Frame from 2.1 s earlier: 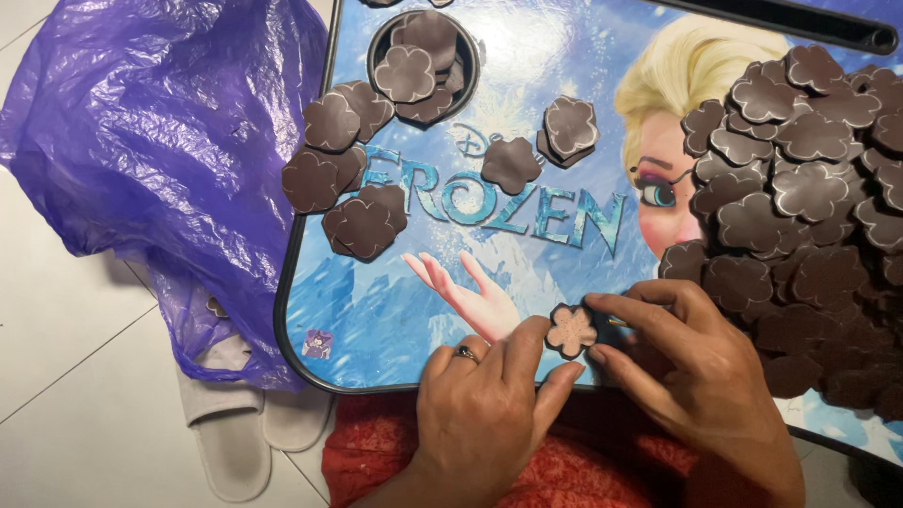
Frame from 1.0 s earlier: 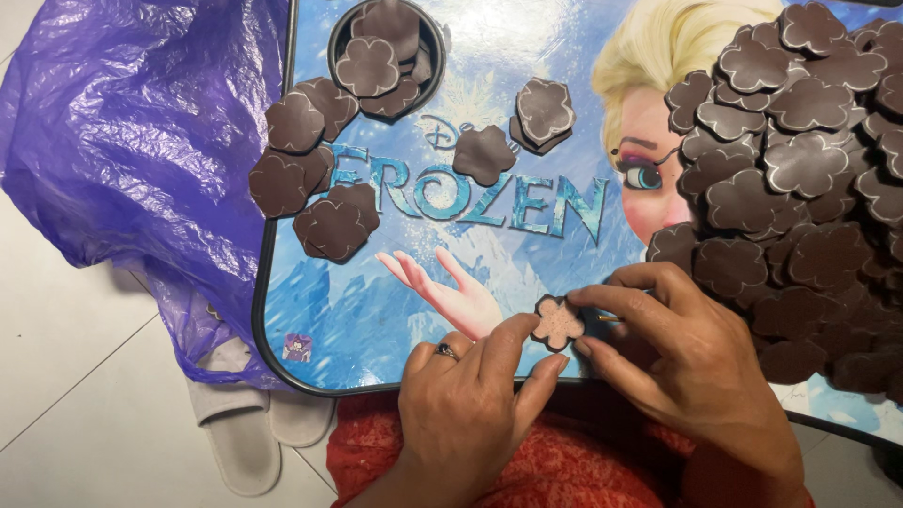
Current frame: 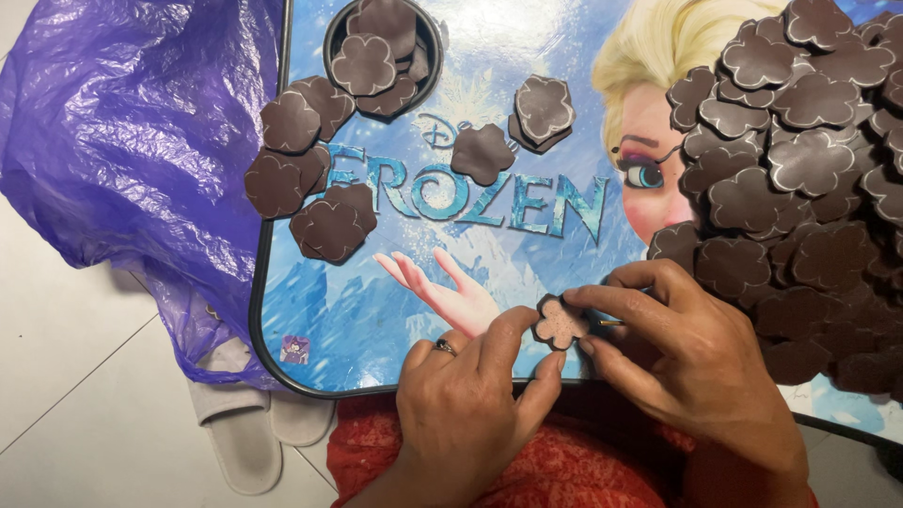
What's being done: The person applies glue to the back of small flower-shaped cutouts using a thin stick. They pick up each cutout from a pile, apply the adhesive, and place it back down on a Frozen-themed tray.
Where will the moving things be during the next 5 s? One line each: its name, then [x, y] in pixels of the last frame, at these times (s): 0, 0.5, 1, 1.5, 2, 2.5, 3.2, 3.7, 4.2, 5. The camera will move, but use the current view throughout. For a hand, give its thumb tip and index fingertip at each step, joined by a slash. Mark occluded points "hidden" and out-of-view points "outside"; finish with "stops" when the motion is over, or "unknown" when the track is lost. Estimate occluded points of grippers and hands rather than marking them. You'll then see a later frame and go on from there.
tan flower-shaped template: [559, 325] [558, 323] [563, 317] [568, 320] [546, 330] [525, 337] [518, 331] [523, 325] [520, 327] [513, 325]
thin golden stick: [610, 323] [609, 323] [613, 319] [649, 308] [615, 387] [558, 399] [553, 386] [533, 371] [524, 380] [537, 358]
dark brown cutout: [559, 323] [558, 323] [561, 317] [568, 320] [546, 332] [523, 339] [518, 332] [522, 327] [519, 329] [512, 327]
left hand: [555, 355]/[527, 315] [557, 356]/[529, 316] [541, 361]/[561, 314] [542, 374]/[569, 325] [531, 394]/[542, 342] [508, 405]/[520, 344] [505, 401]/[511, 339] [507, 405]/[496, 395] [500, 406]/[491, 385] [505, 393]/[504, 340]
right hand: [591, 347]/[578, 296] [589, 344]/[577, 295] [593, 342]/[582, 293] [638, 312]/[621, 285] [601, 384]/[598, 367] [547, 396]/[545, 384] [544, 379]/[540, 370] [517, 363]/[515, 356] [512, 373]/[511, 363] [529, 349]/[524, 344]

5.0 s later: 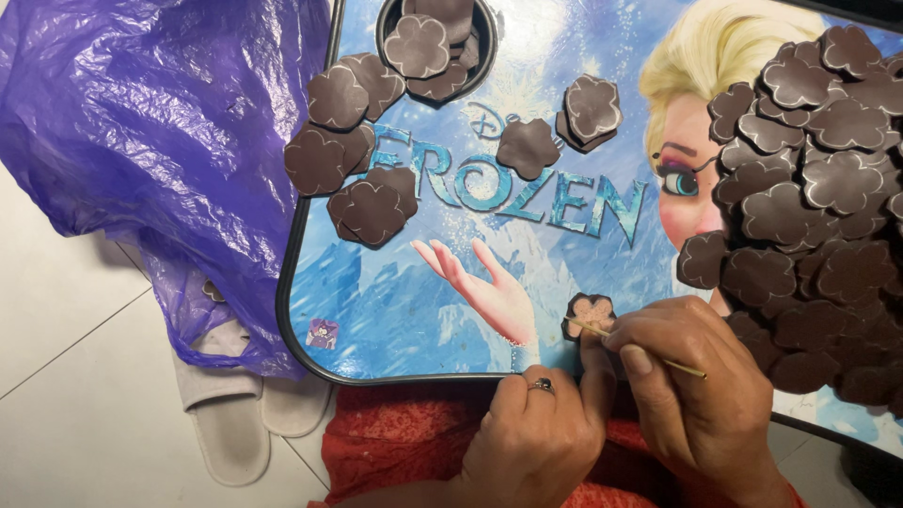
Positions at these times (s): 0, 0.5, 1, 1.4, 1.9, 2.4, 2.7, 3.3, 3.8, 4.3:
tan flower-shaped template: [590, 316] [592, 316] [592, 313] [600, 312] [611, 309] [616, 305] [619, 306] [626, 308] stops
thin golden stick: [636, 347] [644, 346] [653, 320] [668, 323] [699, 316] [714, 323] [716, 323] [713, 345] [720, 354] [714, 364]
dark brown cutout: [588, 317] [591, 318] [591, 316] [597, 315] [609, 313] [614, 311] [617, 312] [623, 313] stops
left hand: [580, 383]/[579, 330] [580, 385]/[581, 328] [587, 379]/[578, 330] [595, 372]/[591, 322] [602, 363]/[613, 309] [607, 362]/[622, 299] [609, 366]/[625, 300] [612, 360]/[629, 298] [621, 362]/[636, 309] [603, 371]/[634, 310]
right hand: [626, 338]/[623, 332] [630, 334]/[631, 329] [647, 306]/[643, 306] [662, 310]/[659, 310] [693, 299]/[687, 301] [708, 308]/[702, 308] [712, 310]/[703, 312] [700, 330]/[700, 327] [709, 339]/[709, 337] [703, 349]/[700, 349]

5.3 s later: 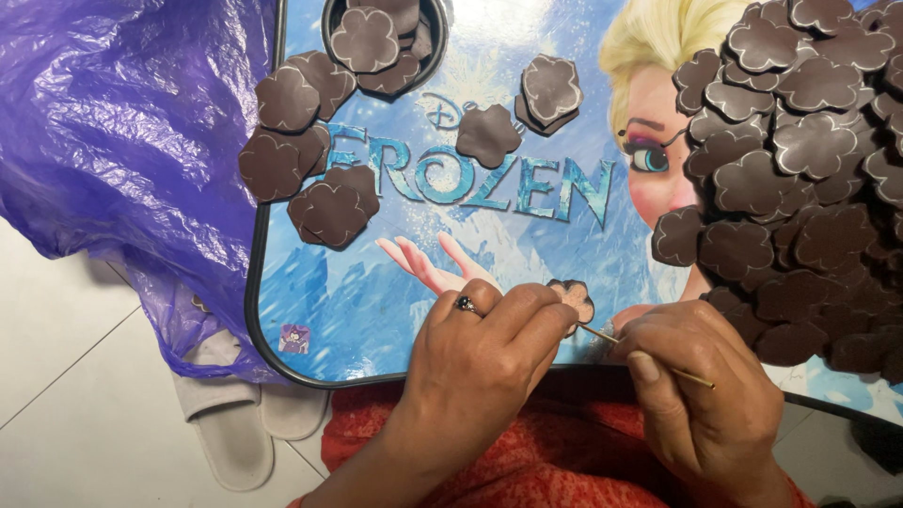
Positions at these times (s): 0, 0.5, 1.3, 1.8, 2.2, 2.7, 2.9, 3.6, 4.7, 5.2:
tan flower-shaped template: [573, 301] [565, 302] [558, 302] [563, 304] [563, 302] [564, 298] [567, 295] [583, 289] [690, 308] hidden
thin golden stick: [646, 354] [622, 361] [606, 350] [611, 351] [621, 365] [635, 361] [661, 344] [678, 325] hidden hidden
dark brown cutout: [570, 305] [569, 305] [567, 307] [569, 308] [569, 305] [568, 304] [569, 303] [570, 302] [589, 308] [774, 253]
left hand: [559, 324]/[572, 307] [549, 330]/[565, 308] [531, 322]/[548, 268] [534, 326]/[553, 273] [546, 329]/[570, 300] [542, 326]/[571, 301] [541, 324]/[571, 301] [564, 320]/[590, 293] [676, 329]/[671, 295] [656, 327]/[687, 292]
right hand: [634, 341]/[631, 335] [608, 350]/[609, 343] [593, 340]/[593, 332] [597, 345]/[596, 333] [602, 354]/[602, 342] [626, 353]/[620, 341] [657, 337]/[645, 325] [673, 314]/[666, 306] [706, 341]/[734, 290] outside

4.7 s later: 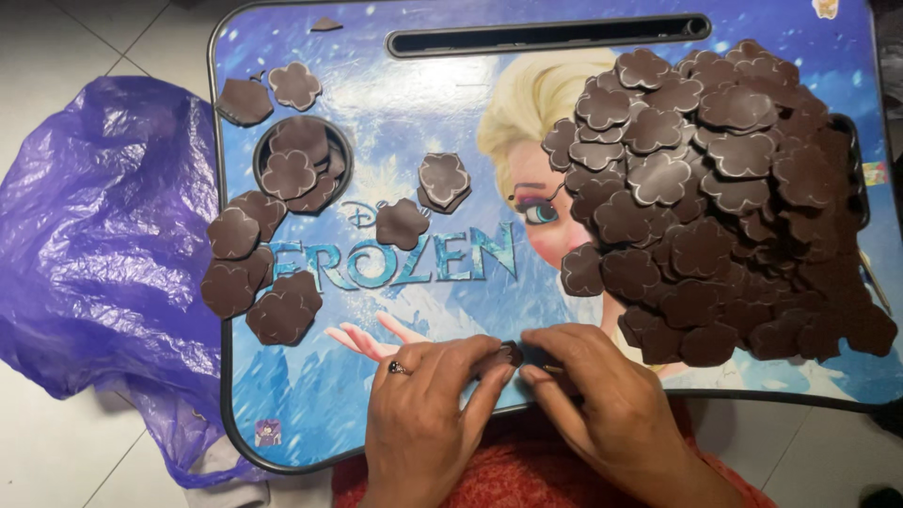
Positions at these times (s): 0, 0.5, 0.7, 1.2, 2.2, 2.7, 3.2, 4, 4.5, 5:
tan flower-shaped template: [508, 354] hidden hidden hidden hidden hidden hidden hidden [465, 355] [453, 349]
dark brown cutout: [509, 353] [640, 275] [628, 273] stops
dark brown angular cutout: [443, 178] [443, 178] [443, 178] [443, 178] [421, 314] [390, 310] stops
dark brown pentagonal cutout: hidden hidden hidden hidden [349, 223] [349, 223] [431, 232] [461, 378] [444, 362] [433, 351]
left hand: [503, 372]/[486, 348] [473, 376]/[484, 347] [479, 396]/[466, 353] [418, 264]/[413, 223] [324, 398]/[311, 381] [365, 311]/[353, 265] [437, 244]/[426, 216] [467, 406]/[423, 356] [442, 400]/[417, 346] [448, 380]/[420, 331]
right hand: [529, 376]/[534, 334] [697, 292]/[703, 261] [646, 311]/[677, 262] [485, 391]/[484, 360] [458, 406]/[453, 379] [452, 403]/[446, 374] [491, 416]/[492, 405] [532, 410]/[554, 388] [485, 355]/[487, 327] [477, 344]/[462, 316]

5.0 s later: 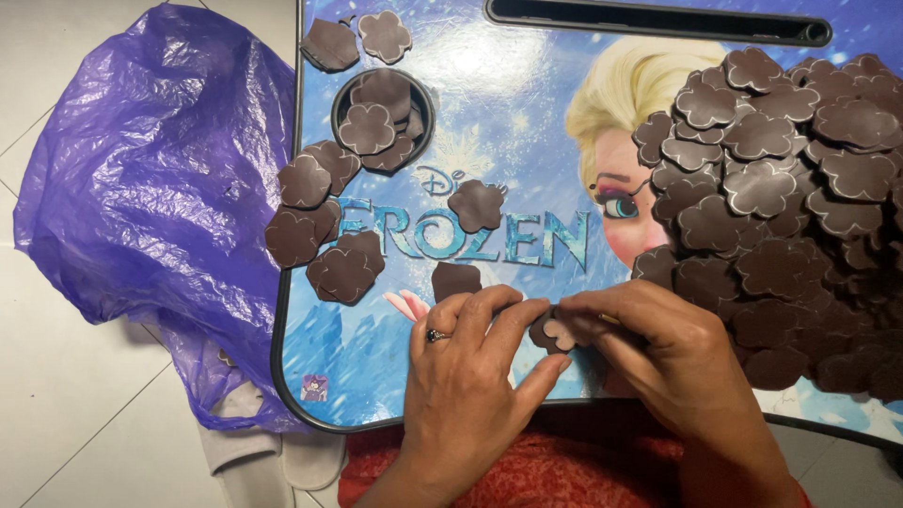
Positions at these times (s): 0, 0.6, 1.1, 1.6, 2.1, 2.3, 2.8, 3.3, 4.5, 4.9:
tan flower-shaped template: [560, 332] [552, 327] [551, 331] [566, 321] [573, 320] stops
thin golden stick: hidden [581, 326] [577, 333] [597, 334] [617, 336] [621, 333] [645, 327] [633, 332] stops
dark brown pentagonal cutout: [552, 330] [552, 322] [553, 325] [567, 321] [575, 319] [575, 319] stops
left hand: [559, 363]/[540, 308] [538, 348]/[529, 302] [528, 338]/[528, 318] [546, 339]/[539, 327] [553, 337]/[546, 323] [554, 336]/[547, 321] [560, 335]/[555, 321] stops
right hand: [587, 331]/[576, 299] [561, 332]/[561, 303] [560, 328]/[560, 306] [611, 314]/[612, 283] [599, 341]/[597, 301] [597, 340]/[597, 299] [608, 339]/[609, 288] [594, 344]/[601, 295] [607, 341]/[602, 292] [609, 338]/[603, 293]

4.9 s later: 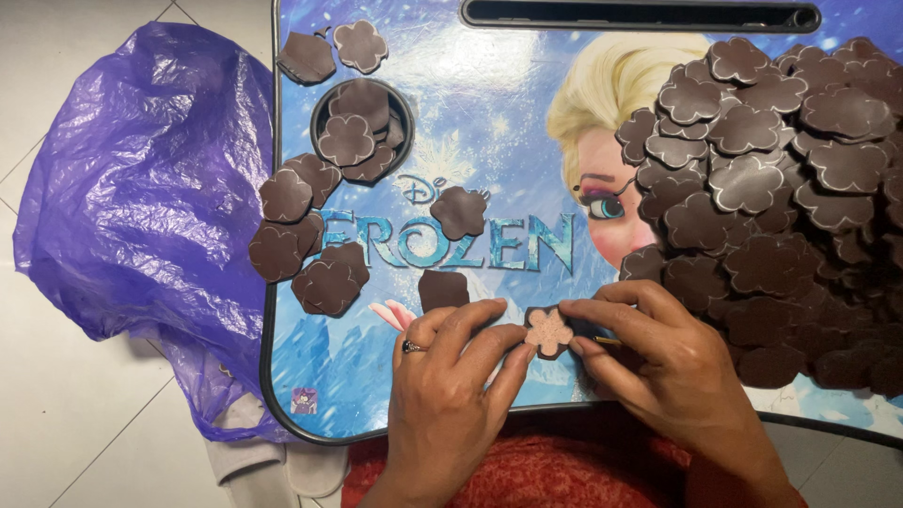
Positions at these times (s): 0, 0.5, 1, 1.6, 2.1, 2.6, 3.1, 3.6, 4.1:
tan flower-shaped template: [547, 332] [548, 336] [544, 337] [536, 342] [519, 353] [513, 348] [510, 343] [508, 338] [502, 336]
thin golden stick: [607, 340] [604, 351] [599, 350] [695, 393] [556, 413] [541, 410] [516, 398] [508, 383] [519, 366]
dark brown pentagonal cutout: [547, 330] [548, 336] [544, 335] [536, 344] [518, 355] [512, 349] [509, 344] [507, 341] [502, 339]
left hand: [529, 352]/[518, 335] [528, 358]/[517, 339] [525, 356]/[517, 336] [519, 410]/[535, 345] [506, 424]/[508, 367] [503, 422]/[499, 384] [498, 422]/[484, 427] [496, 420]/[484, 421] [423, 317]/[385, 290]
right hand: [580, 349]/[573, 304] [580, 356]/[568, 309] [575, 356]/[566, 312] [719, 380]/[658, 345] [538, 407]/[534, 395] [517, 400]/[523, 389] [494, 389]/[498, 378] [486, 374]/[490, 365] [498, 353]/[504, 350]

